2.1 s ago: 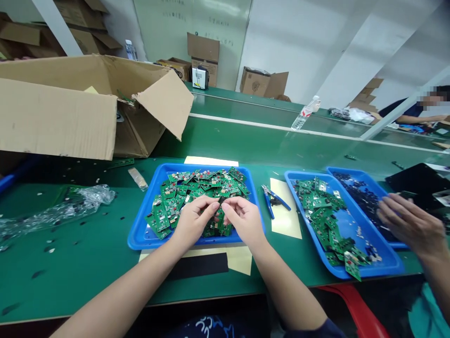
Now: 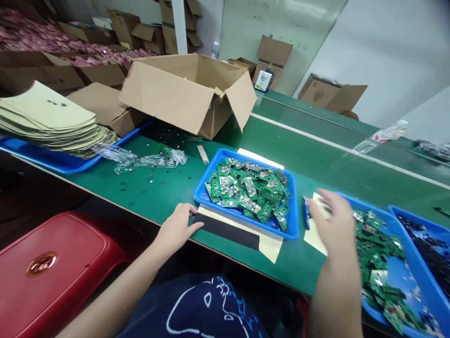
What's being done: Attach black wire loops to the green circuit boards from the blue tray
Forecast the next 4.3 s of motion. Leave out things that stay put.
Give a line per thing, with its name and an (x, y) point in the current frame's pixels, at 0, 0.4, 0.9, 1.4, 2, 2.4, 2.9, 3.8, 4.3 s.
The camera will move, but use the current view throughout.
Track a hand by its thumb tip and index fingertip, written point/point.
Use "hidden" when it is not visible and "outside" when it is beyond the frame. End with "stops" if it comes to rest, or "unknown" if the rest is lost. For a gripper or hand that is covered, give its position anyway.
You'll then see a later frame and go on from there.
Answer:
thin black adhesive strip: hidden hidden (203, 212) (300, 226) (293, 198) (280, 207) (275, 200) (266, 189) (264, 189)
small green circuit board: hidden hidden hidden hidden hidden hidden (217, 176) (258, 197) (256, 198)
left hand: (201, 221)/(195, 215) (206, 218)/(200, 214) (205, 217)/(201, 212) (197, 218)/(203, 215) (212, 187)/(205, 184) (220, 183)/(215, 176) (225, 179)/(222, 168) (263, 194)/(269, 203) (262, 194)/(268, 200)
right hand: (310, 202)/(314, 192) (209, 215)/(203, 211) (205, 214)/(201, 217) (350, 227)/(350, 227) (292, 186)/(292, 182) (276, 193)/(273, 189) (279, 194)/(274, 190) (270, 198)/(266, 178) (269, 198)/(262, 179)

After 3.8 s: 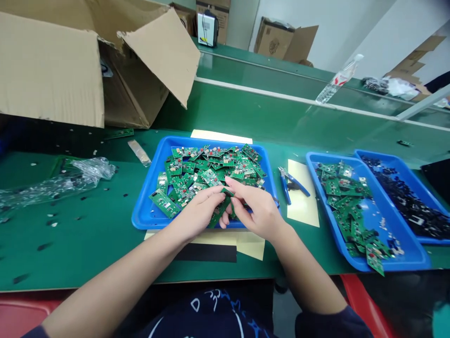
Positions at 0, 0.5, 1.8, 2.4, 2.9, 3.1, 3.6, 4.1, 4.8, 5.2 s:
thin black adhesive strip: (228, 192) (225, 192) (235, 188) (240, 172) (230, 186) (236, 190) (249, 185) (252, 191) (288, 188) (270, 210)
small green circuit board: (220, 207) (218, 209) (222, 200) (228, 188) (222, 187) (222, 189) (227, 187) (227, 184) (191, 166) (221, 190)
left hand: (228, 196)/(238, 206) (226, 198)/(235, 204) (228, 186)/(235, 204) (225, 196)/(236, 179) (220, 190)/(231, 182) (226, 194)/(227, 185) (228, 197)/(232, 172) (227, 193)/(230, 176) (194, 175)/(191, 151) (213, 195)/(231, 184)
right hand: (237, 200)/(223, 178) (235, 201)/(218, 181) (255, 185)/(254, 163) (239, 197)/(236, 189) (236, 203)/(220, 194) (232, 206)/(223, 193) (242, 194)/(232, 191) (245, 196)/(236, 192) (356, 195)/(334, 197) (316, 165)/(309, 160)

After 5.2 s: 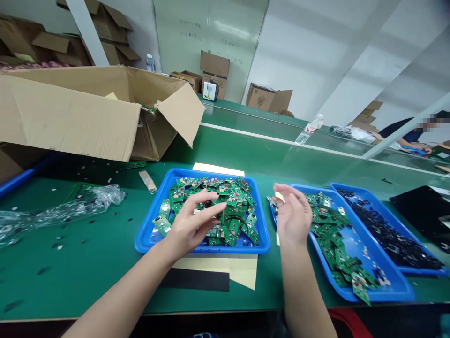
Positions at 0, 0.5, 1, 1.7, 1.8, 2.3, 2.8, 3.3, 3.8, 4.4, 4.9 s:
thin black adhesive strip: (258, 230) (240, 254) (243, 255) (234, 212) (235, 212) (236, 206) (235, 203) (245, 204) (239, 203) (244, 212) (218, 207)
small green circuit board: (220, 212) (225, 215) (227, 217) (222, 226) (223, 226) (229, 216) (224, 210) (216, 206) (222, 207) (224, 211) (212, 202)
left hand: (214, 217)/(227, 207) (219, 215)/(229, 205) (225, 223)/(231, 212) (228, 223)/(235, 213) (229, 223)/(236, 216) (225, 223)/(235, 212) (216, 212)/(226, 201) (209, 209)/(221, 203) (213, 215)/(225, 209) (215, 218)/(230, 215) (209, 205)/(214, 196)
right hand: (291, 195)/(286, 191) (228, 223)/(228, 232) (230, 219)/(233, 229) (239, 212)/(233, 213) (241, 211)/(234, 211) (237, 217)/(235, 218) (235, 216)/(227, 204) (259, 194)/(242, 199) (241, 214)/(238, 202) (246, 208)/(229, 224) (263, 201)/(268, 184)

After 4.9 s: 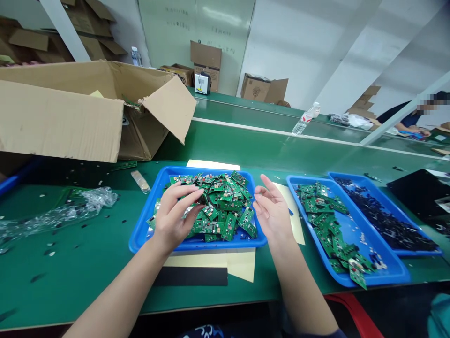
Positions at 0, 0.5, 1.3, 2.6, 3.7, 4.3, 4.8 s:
thin black adhesive strip: (210, 205) (209, 205) (231, 212) (225, 218) (224, 212) (235, 194) (234, 185)
small green circuit board: (202, 200) (203, 200) (225, 213) (218, 211) (221, 215) (214, 207) (215, 209)
left hand: (200, 203)/(204, 194) (203, 205)/(206, 196) (215, 220)/(226, 215) (208, 214)/(220, 209) (219, 219)/(231, 214) (212, 208)/(213, 202) (210, 206)/(212, 204)
right hand: (256, 195)/(261, 178) (260, 205)/(261, 191) (233, 210)/(231, 209) (224, 221)/(225, 223) (222, 222)/(226, 226) (217, 223)/(244, 180) (216, 220)/(245, 182)

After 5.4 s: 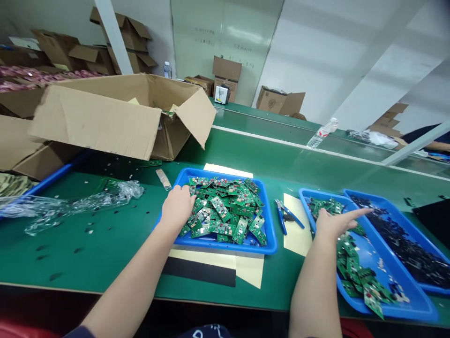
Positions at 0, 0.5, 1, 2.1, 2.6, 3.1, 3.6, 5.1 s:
thin black adhesive strip: (268, 180) (282, 174) (263, 178) (238, 201) (240, 201) (242, 205) (232, 214) (241, 210)
small green circuit board: hidden (212, 191) (232, 206) (217, 205) (220, 208) (223, 221) (224, 227) (228, 219)
left hand: (194, 195)/(189, 192) (210, 197)/(213, 187) (221, 211)/(226, 218) (230, 211)/(226, 206) (233, 216)/(229, 216) (233, 211)/(240, 210) (235, 217)/(236, 230) (234, 208)/(232, 231)
right hand: (322, 211)/(374, 212) (263, 196)/(296, 181) (246, 204)/(270, 184) (240, 217)/(233, 208) (247, 207)/(242, 201) (252, 209)/(249, 210) (237, 218)/(232, 222) (247, 209)/(245, 215)

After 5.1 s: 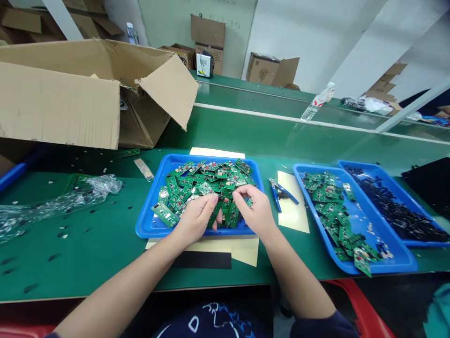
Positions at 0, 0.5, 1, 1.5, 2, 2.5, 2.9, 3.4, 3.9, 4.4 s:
thin black adhesive strip: (229, 196) (229, 187) (232, 193) (232, 193) (247, 235) (255, 232) (257, 231) (257, 235) (246, 225) (220, 205)
small green circuit board: (215, 208) (221, 194) (220, 196) (218, 193) (218, 201) (223, 211) (220, 205) (221, 203) stops
left hand: (220, 196)/(220, 220) (220, 200)/(228, 192) (216, 199)/(227, 197) (217, 201)/(221, 188) (212, 199)/(219, 197) (212, 210)/(226, 211) (211, 207)/(223, 205) (215, 208)/(222, 204) (221, 207)/(224, 196) (218, 203)/(228, 195)
right hand: (236, 194)/(234, 201) (240, 195)/(235, 197) (232, 203)/(227, 206) (232, 205)/(223, 204) (227, 209)/(227, 217) (235, 207)/(233, 219) (236, 207)/(235, 218) (235, 210)/(234, 221) (225, 203)/(228, 213) (223, 205)/(225, 207)

